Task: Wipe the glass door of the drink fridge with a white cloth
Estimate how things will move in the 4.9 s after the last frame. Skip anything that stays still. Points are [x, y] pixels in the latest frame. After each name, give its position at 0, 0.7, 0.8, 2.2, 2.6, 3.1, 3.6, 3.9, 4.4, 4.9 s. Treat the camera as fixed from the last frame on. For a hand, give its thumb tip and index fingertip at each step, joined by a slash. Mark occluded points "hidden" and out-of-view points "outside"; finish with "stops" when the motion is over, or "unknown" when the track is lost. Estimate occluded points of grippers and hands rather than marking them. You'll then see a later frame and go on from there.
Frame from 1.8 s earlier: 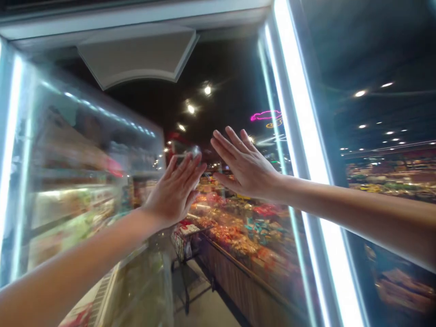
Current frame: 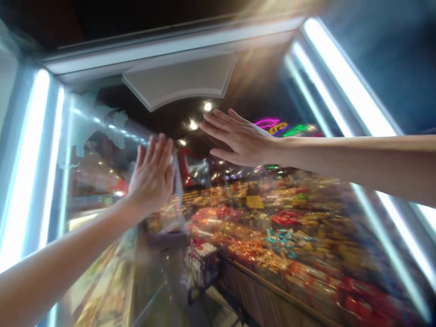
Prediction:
white cloth: hidden hidden hidden [229, 318] outside [366, 291] outside outside [222, 304] outside
left hand: [168, 159]/[167, 135] [244, 112]/[232, 92] [273, 124]/[261, 100] [190, 287]/[185, 251] [190, 295]/[184, 256] outside/[270, 317] outside/[266, 315] outside/[233, 320] outside outside
right hand: [210, 152]/[200, 125] [286, 119]/[273, 92] [301, 114]/[288, 82] outside/[199, 267] outside/[220, 305] outside/[331, 298] outside outside outside/[200, 316] outside

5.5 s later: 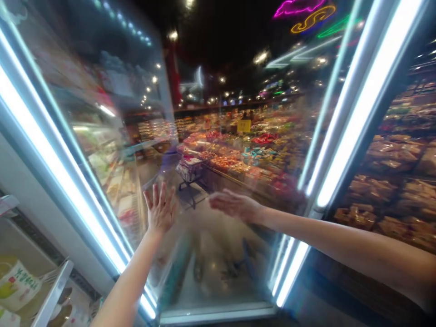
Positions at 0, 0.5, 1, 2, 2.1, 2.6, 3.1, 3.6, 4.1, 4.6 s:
white cloth: [219, 201] [226, 199] [207, 190] [161, 168] [154, 137] [155, 188] [218, 162] [304, 142] [295, 107] [211, 128]
left hand: [175, 204]/[173, 188] [205, 211]/[208, 196] [214, 203]/[214, 188] [154, 203]/[144, 190] [149, 202]/[139, 189] [146, 200]/[135, 188] [188, 191]/[185, 175] [242, 175]/[244, 154] [238, 162]/[246, 138] [199, 160]/[198, 136]
right hand: [222, 204]/[207, 197] [238, 205]/[222, 202] unknown

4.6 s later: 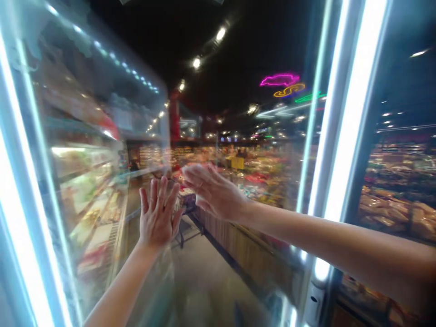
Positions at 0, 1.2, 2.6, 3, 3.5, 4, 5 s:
white cloth: [194, 175] [76, 191] [242, 204] [242, 223] [246, 205] [249, 240] [213, 259]
left hand: [180, 207]/[178, 185] [90, 234]/[66, 216] [214, 232]/[218, 213] [215, 242]/[219, 222] [197, 263]/[202, 244] [189, 279]/[193, 261] [175, 257]/[175, 242]
right hand: [198, 192]/[186, 169] [88, 197]/[64, 183] [248, 206]/[250, 185] [244, 228]/[241, 209] [236, 236]/[235, 216] [233, 257]/[238, 241] [207, 266]/[201, 249]

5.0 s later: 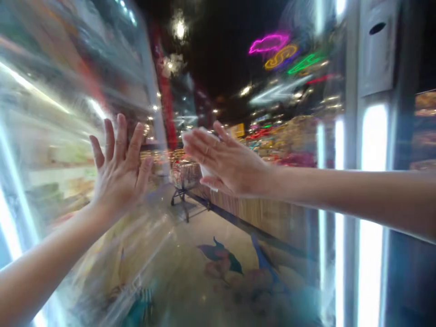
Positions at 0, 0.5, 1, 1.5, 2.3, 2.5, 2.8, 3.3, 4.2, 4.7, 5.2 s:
white cloth: [202, 153] [195, 188] [266, 165] [285, 206] [323, 262] [329, 248] [329, 265] [326, 293] [301, 271] [200, 254] [130, 189]
left hand: [150, 162]/[141, 125] [154, 181]/[144, 148] [177, 211]/[178, 182] [202, 234]/[197, 204] [234, 259]/[239, 230] [232, 264]/[237, 238] [249, 270]/[258, 244] [243, 274]/[250, 247] [243, 279]/[248, 252] [182, 265]/[182, 243] [119, 257]/[103, 239]
right hand: [197, 170]/[182, 135] [198, 196]/[173, 182] [257, 189]/[253, 164] [278, 224]/[275, 198] [306, 263]/[323, 242] [314, 268]/[338, 248] [313, 279]/[335, 259] [313, 285]/[329, 263] [288, 281]/[302, 260] [208, 270]/[186, 258] [139, 230]/[115, 207]

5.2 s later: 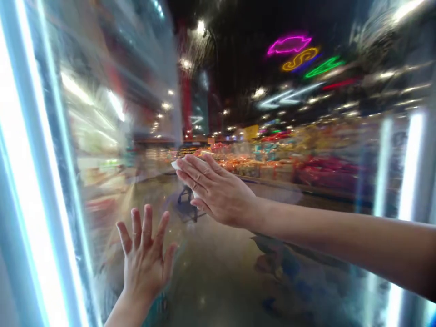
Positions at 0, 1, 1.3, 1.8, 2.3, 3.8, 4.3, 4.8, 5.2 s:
white cloth: [187, 171] [144, 229] [167, 236] [235, 259] [317, 217] [256, 174] [196, 168] [177, 57] [196, 49]
left hand: [169, 240]/[167, 217] [125, 235]/[108, 209] [149, 244]/[137, 216] [209, 255]/[220, 232] [282, 255]/[308, 230] [208, 232]/[217, 205] [157, 175]/[155, 140] [132, 145]/[121, 110] [150, 144]/[142, 106]
right hand: [193, 213]/[175, 187] [157, 241]/[126, 223] [182, 250]/[160, 233] [250, 266]/[227, 255] [319, 257]/[308, 232] [242, 209]/[238, 154] [193, 185]/[167, 141] [159, 113]/[153, 59] [175, 102]/[175, 43]

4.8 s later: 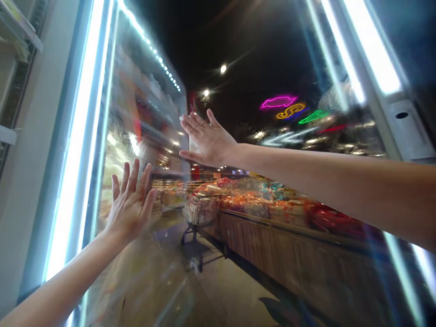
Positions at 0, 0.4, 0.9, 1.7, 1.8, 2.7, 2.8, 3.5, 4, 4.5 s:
white cloth: [192, 134] [205, 129] [253, 153] [319, 207] [308, 157] [151, 147] [140, 185] [221, 284] [321, 273] [340, 314]
left hand: [153, 190]/[150, 165] [167, 190]/[165, 163] [215, 177]/[217, 150] [277, 175]/[288, 142] [260, 177]/[265, 147] [137, 185]/[128, 160] [130, 188]/[122, 161] [176, 259]/[177, 228] [249, 295]/[256, 259] outside/[270, 317]
right hand: [177, 168]/[175, 133] [188, 160]/[191, 124] [241, 176]/[237, 132] [313, 221]/[291, 171] [293, 180]/[287, 139] [144, 176]/[142, 137] [141, 202]/[126, 168] [227, 311]/[194, 252] [306, 306]/[303, 252] outside/[342, 298]

